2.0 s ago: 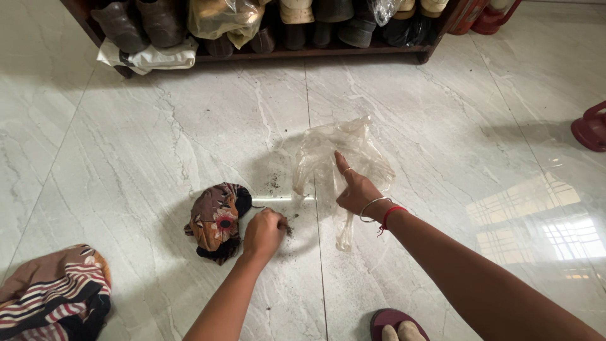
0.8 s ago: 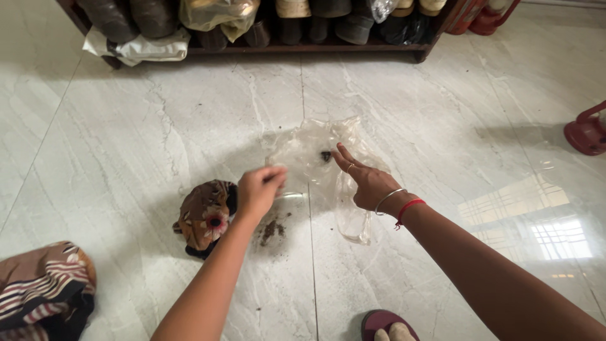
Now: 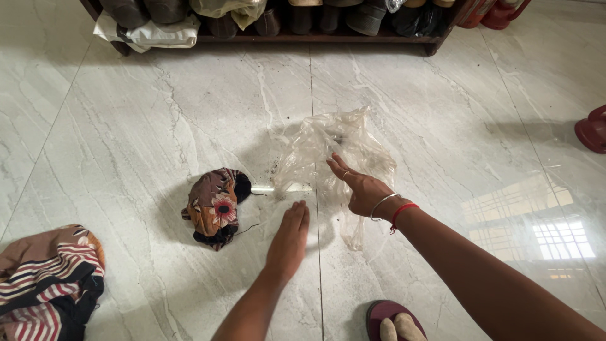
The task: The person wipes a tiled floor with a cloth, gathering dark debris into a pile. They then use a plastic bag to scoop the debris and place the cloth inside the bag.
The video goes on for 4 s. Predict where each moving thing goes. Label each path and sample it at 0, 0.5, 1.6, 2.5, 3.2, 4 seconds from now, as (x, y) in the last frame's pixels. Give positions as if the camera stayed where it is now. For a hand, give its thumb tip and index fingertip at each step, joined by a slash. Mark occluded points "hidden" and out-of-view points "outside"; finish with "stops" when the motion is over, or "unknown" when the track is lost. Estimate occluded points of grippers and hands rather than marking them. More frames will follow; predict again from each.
clear plastic bag: (335, 155) (337, 155) (342, 151) (350, 155) (364, 147) (358, 144)
left hand: (298, 230)/(305, 204) (284, 231)/(291, 231) (319, 170)/(325, 162) (301, 225)/(305, 194) (333, 235)/(340, 210) (299, 181)/(278, 152)
right hand: (363, 197)/(329, 157) (363, 197)/(332, 154) (363, 192)/(342, 144) (370, 186)/(359, 136) (366, 180)/(372, 139) (358, 180)/(360, 142)

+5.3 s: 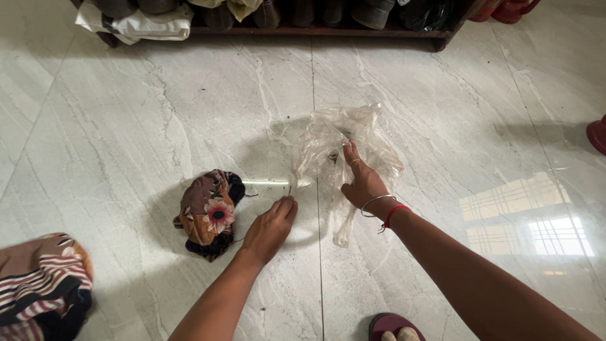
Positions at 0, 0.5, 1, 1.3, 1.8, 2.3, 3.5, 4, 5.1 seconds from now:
clear plastic bag: (347, 152) (344, 153) (345, 155) (343, 154) (342, 152) (342, 155) (341, 159) (346, 159) (353, 104)
left hand: (280, 219)/(293, 203) (279, 219)/(287, 220) (282, 215)/(287, 219) (322, 178)/(330, 176) (284, 204)/(293, 196) (278, 235)/(295, 216) (333, 181)/(334, 172) (298, 159)/(313, 138) (297, 138)/(288, 73)
right hand: (348, 188)/(348, 143) (344, 189)/(341, 142) (348, 190)/(347, 146) (351, 191)/(348, 140) (346, 200)/(339, 150) (342, 203)/(337, 156) (347, 197)/(344, 147) (364, 173)/(342, 166) (422, 127)/(409, 83)

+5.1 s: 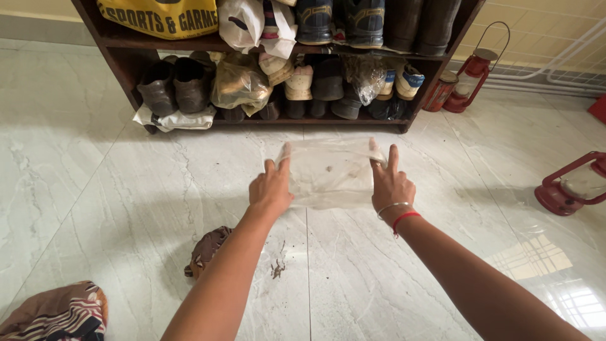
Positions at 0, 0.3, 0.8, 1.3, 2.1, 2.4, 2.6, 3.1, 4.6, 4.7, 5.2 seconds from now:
brown floral cloth: (207, 252) (207, 252) (213, 244) (226, 243) (212, 223) (194, 224) (237, 204) (158, 177) (197, 121) (214, 115) (283, 130)
clear plastic bag: (331, 173) (319, 202) (296, 225) (350, 205) (363, 192) stops
left hand: (288, 200)/(280, 152) (274, 213)/(282, 195) (238, 262)/(224, 239) (236, 246)/(238, 232) (222, 241)/(222, 227) (211, 254)/(205, 240) (250, 230)/(251, 218) (162, 207)/(152, 202) (204, 161)/(193, 151) (223, 155)/(217, 145) (301, 166)/(308, 163)
right hand: (386, 190)/(372, 157) (356, 220)/(348, 194) (319, 231)/(342, 200) (362, 204)/(390, 214) (313, 243)/(320, 212) (300, 231)/(306, 220) (295, 203)/(316, 184) (279, 191)/(289, 169) (290, 175)/(294, 160) (290, 175)/(294, 160) (297, 166)/(312, 152)

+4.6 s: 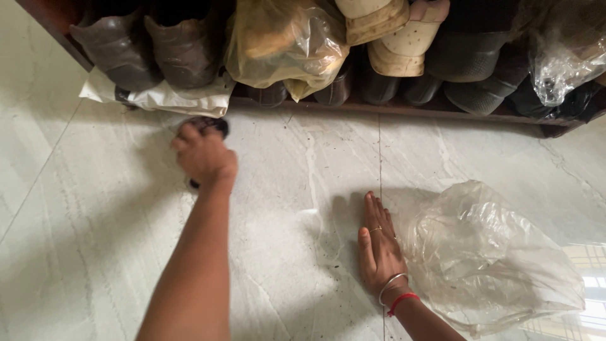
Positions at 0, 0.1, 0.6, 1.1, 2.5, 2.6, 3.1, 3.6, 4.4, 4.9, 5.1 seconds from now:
brown floral cloth: (206, 137) (240, 128) (375, 171) (351, 314) outside outside outside outside outside outside outside
left hand: (225, 156)/(209, 138) (253, 147)/(245, 130) (375, 189)/(386, 186) (338, 325)/(354, 327) outside outside outside outside outside outside outside
right hand: (365, 228)/(371, 193) (365, 228)/(372, 193) (381, 221)/(407, 187) (412, 276)/(409, 243) outside outside outside outside outside outside/(365, 336) outside/(368, 335)

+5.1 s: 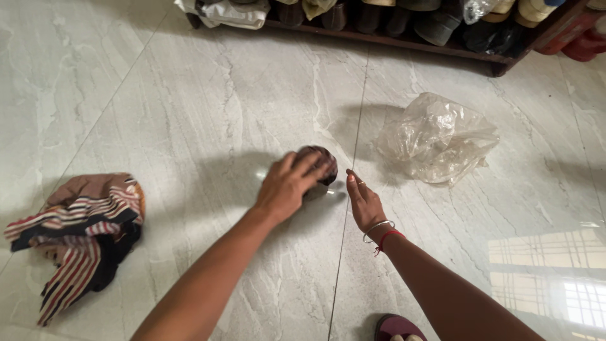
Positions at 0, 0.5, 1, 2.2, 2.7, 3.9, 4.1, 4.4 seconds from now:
brown floral cloth: (311, 169) (291, 149) (291, 177) (258, 191) (246, 177) (319, 173) (307, 167) (314, 195)
left hand: (291, 180)/(323, 165) (286, 149)/(301, 136) (294, 165)/(307, 159) (247, 165)/(259, 178) (259, 187)/(243, 172) (309, 193)/(328, 179) (308, 190)/(315, 173) (317, 204)/(320, 193)
right hand: (352, 176)/(349, 170) (363, 171)/(354, 169) (356, 170)/(347, 167) (279, 201)/(267, 185) (342, 185)/(332, 174) (363, 180)/(355, 172) (366, 183)/(357, 174) (369, 185)/(360, 176)

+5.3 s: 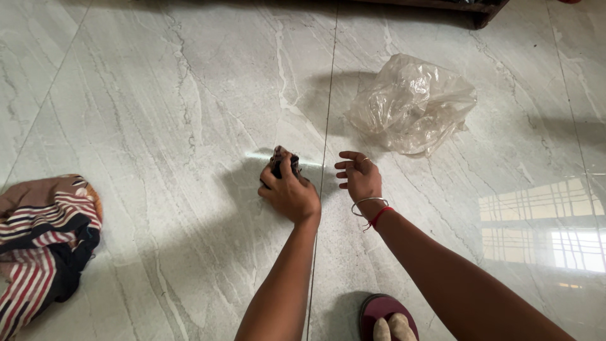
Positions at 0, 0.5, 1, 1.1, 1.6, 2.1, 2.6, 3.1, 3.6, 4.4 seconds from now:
brown floral cloth: (285, 166) (297, 151) (320, 187) (327, 186) (337, 172) (398, 123) (380, 115) (362, 109) (375, 108) (370, 106)
clear plastic bag: (413, 105) (413, 105) (413, 105) (413, 105) (413, 105) (413, 105) (405, 118) (401, 116) (387, 114) (387, 115)
left hand: (300, 181)/(291, 159) (304, 172)/(307, 150) (321, 202)/(327, 187) (330, 196)/(331, 180) (342, 163)/(341, 153) (414, 110)/(406, 101) (389, 104)/(373, 99) (361, 92)/(371, 100) (377, 99)/(350, 76) (277, 196)/(254, 165)
right hand: (350, 163)/(341, 154) (349, 163)/(341, 154) (356, 170)/(346, 158) (357, 169)/(347, 158) (401, 144)/(389, 135) (421, 124)/(430, 114) (433, 127)/(421, 97) (400, 114)/(394, 93) (405, 133)/(399, 113) (356, 184)/(344, 180)

